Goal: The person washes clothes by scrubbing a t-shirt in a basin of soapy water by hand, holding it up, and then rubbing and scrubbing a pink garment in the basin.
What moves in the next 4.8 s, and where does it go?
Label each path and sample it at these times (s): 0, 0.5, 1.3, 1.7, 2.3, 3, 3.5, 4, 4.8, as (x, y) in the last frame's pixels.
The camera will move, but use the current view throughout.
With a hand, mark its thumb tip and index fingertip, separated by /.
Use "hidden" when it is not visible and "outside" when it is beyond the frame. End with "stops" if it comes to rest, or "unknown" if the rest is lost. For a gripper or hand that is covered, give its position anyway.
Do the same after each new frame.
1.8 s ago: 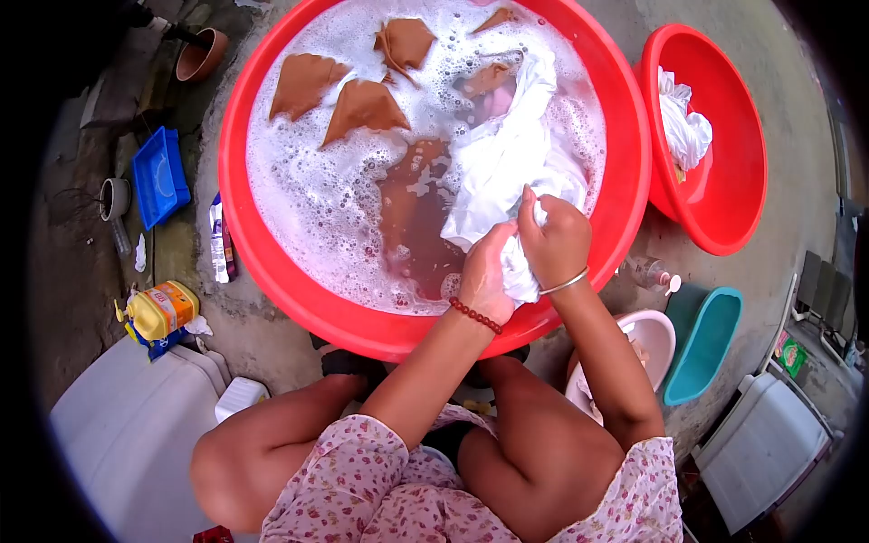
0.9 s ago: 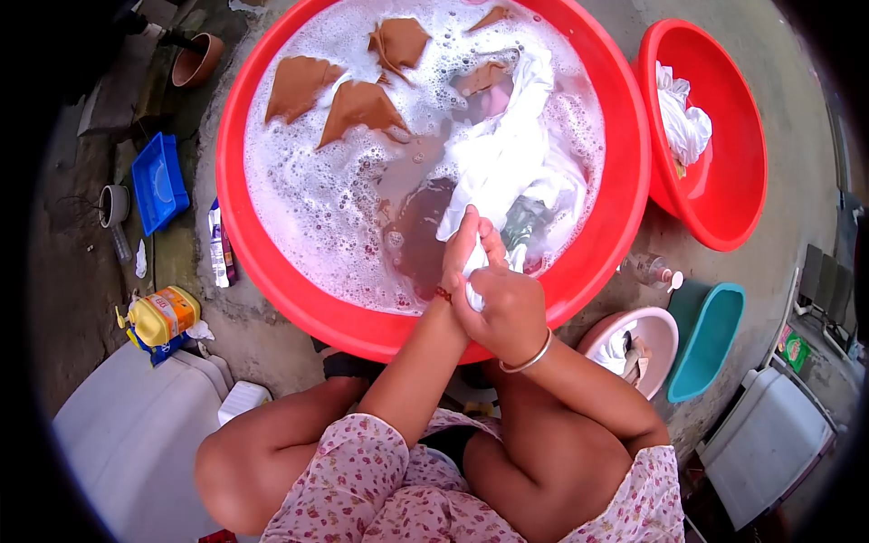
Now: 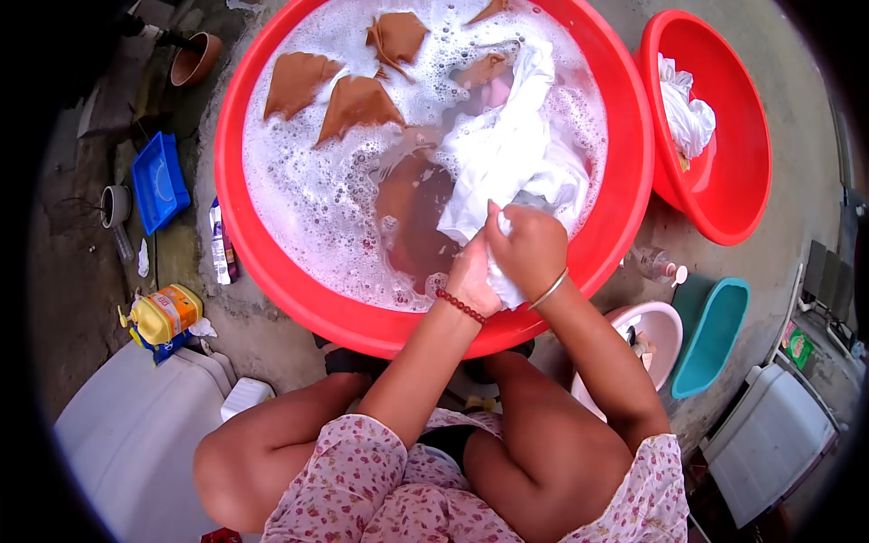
left hand: (492, 215)/(525, 222) (497, 205)/(518, 209) (486, 214)/(504, 216) (484, 215)/(502, 216) (493, 217)/(521, 215) (508, 215)/(538, 213) (496, 213)/(514, 209) stops
right hand: (490, 212)/(509, 231) (505, 203)/(521, 226) (493, 220)/(510, 243) (491, 226)/(510, 251) (495, 208)/(510, 229) (558, 161)/(547, 188) (518, 194)/(532, 217) (508, 218)/(519, 244) (524, 195)/(529, 224)

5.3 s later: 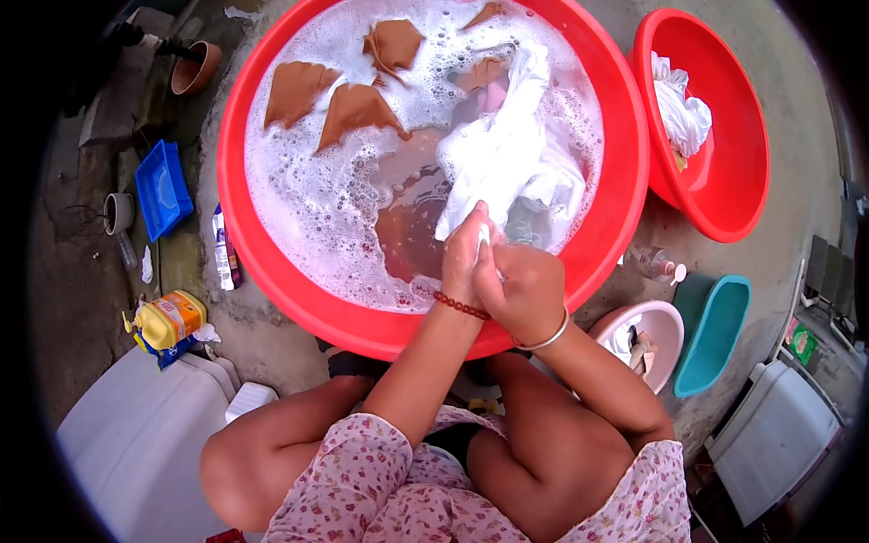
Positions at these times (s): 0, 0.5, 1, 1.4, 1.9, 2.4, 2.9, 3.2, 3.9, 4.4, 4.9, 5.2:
left hand: (477, 213)/(494, 219) (513, 231)/(515, 227) (505, 219)/(520, 217) (509, 222)/(522, 217) (524, 225)/(515, 222) (508, 215)/(504, 202) (488, 214)/(513, 213) (480, 222)/(501, 222) (480, 217)/(499, 184) (481, 207)/(500, 227) (500, 221)/(515, 216) (491, 222)/(516, 216)
right hand: (483, 252)/(497, 273) (547, 188)/(541, 205) (521, 197)/(529, 222) (518, 202)/(526, 229) (563, 180)/(543, 210) (582, 195)/(576, 195) (498, 203)/(516, 226) (486, 229)/(501, 251) (554, 190)/(526, 204) (476, 263)/(490, 273) (528, 205)/(533, 225) (517, 211)/(525, 235)

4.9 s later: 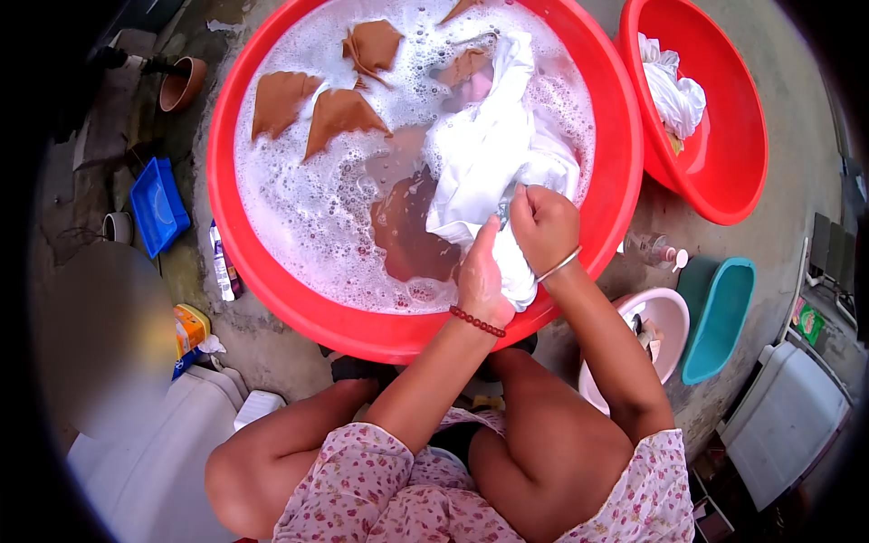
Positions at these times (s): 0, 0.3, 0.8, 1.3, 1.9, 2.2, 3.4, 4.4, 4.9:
left hand: (488, 215)/(504, 208) (479, 216)/(505, 208) (383, 171)/(390, 169) (473, 202)/(503, 200) (481, 196)/(486, 193) (501, 214)/(509, 203) (396, 199)/(397, 197) (455, 198)/(484, 180) (447, 197)/(470, 203)
right hand: (516, 196)/(522, 216) (505, 204)/(515, 227) (524, 215)/(531, 177) (510, 197)/(522, 218) (555, 190)/(540, 188) (543, 190)/(548, 182) (548, 199)/(547, 178) (512, 186)/(526, 198) (482, 228)/(491, 218)

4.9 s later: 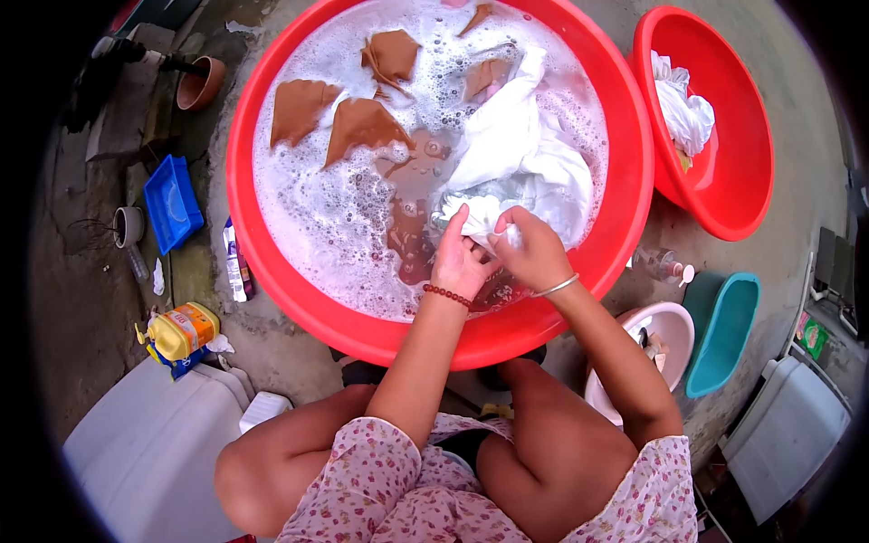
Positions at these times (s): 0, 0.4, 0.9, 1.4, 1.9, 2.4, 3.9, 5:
left hand: (463, 207)/(484, 214) (503, 221)/(525, 211) (482, 214)/(499, 226) (473, 223)/(487, 229) (471, 209)/(505, 214) (470, 227)/(483, 234) (478, 217)/(496, 227) (500, 222)/(523, 219)
right hand: (496, 239)/(505, 230) (516, 209)/(527, 222) (479, 265)/(495, 278) (474, 271)/(488, 285) (500, 250)/(518, 254) (489, 252)/(504, 266) (476, 293)/(492, 307) (511, 204)/(526, 218)

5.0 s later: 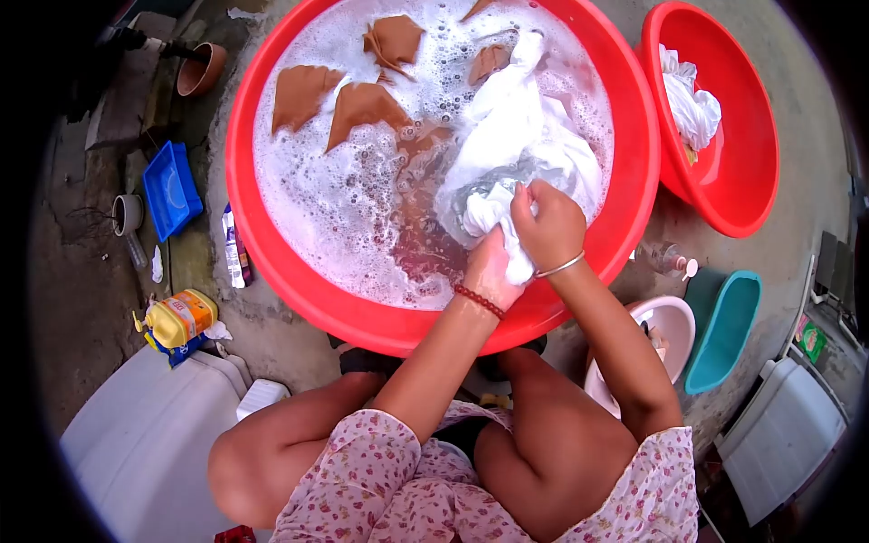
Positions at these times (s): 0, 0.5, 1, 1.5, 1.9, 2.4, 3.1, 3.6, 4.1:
white t-shirt with dark print: (516, 163) (519, 157) (517, 159) (520, 159) (521, 159) (520, 159) (520, 154) (513, 156) (503, 144)
left hand: (504, 209)/(528, 206) (473, 195)/(506, 198) (481, 206)/(509, 212) (513, 211)/(531, 201) (497, 200)/(523, 192) (507, 195)/(520, 192) (486, 182)/(506, 198) (539, 258)/(527, 258) (556, 300)/(512, 302)
right hand: (517, 191)/(531, 206) (496, 233)/(512, 242) (472, 258)/(492, 266) (522, 193)/(532, 210) (520, 190)/(532, 209) (530, 186)/(523, 203) (476, 276)/(479, 260) (524, 283)/(510, 262) (488, 239)/(498, 226)

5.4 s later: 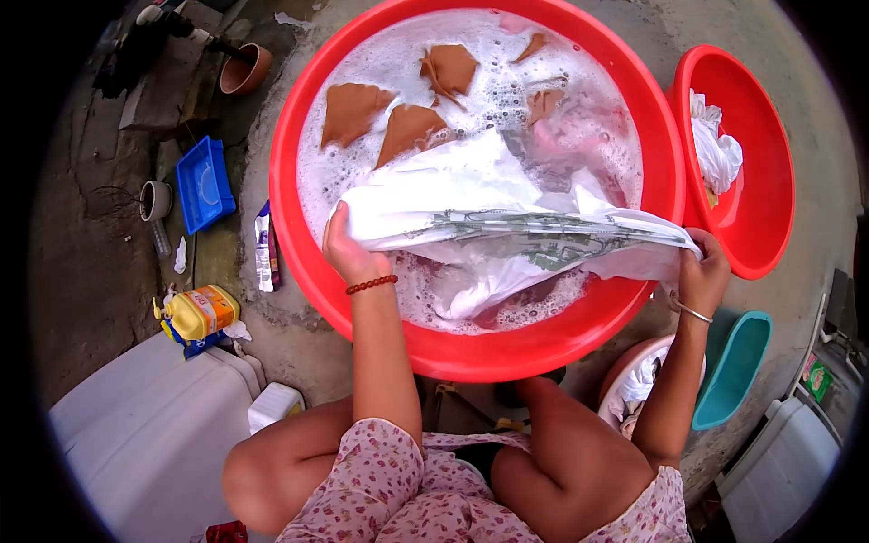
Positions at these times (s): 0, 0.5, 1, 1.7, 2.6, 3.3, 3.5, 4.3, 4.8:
white t-shirt with dark print: (496, 224) (489, 218) (507, 206) (526, 208) (616, 233) hidden hidden hidden (596, 36)
left hand: (340, 204)/(348, 193) (419, 240)/(431, 233) (457, 233)/(447, 222) (494, 224)/(501, 218) (452, 152)/(456, 149) unknown
right hand: (684, 243)/(686, 233) (472, 303)/(478, 280) (621, 221)/(607, 212) (516, 255)/(517, 244) (769, 243)/(748, 233) unknown

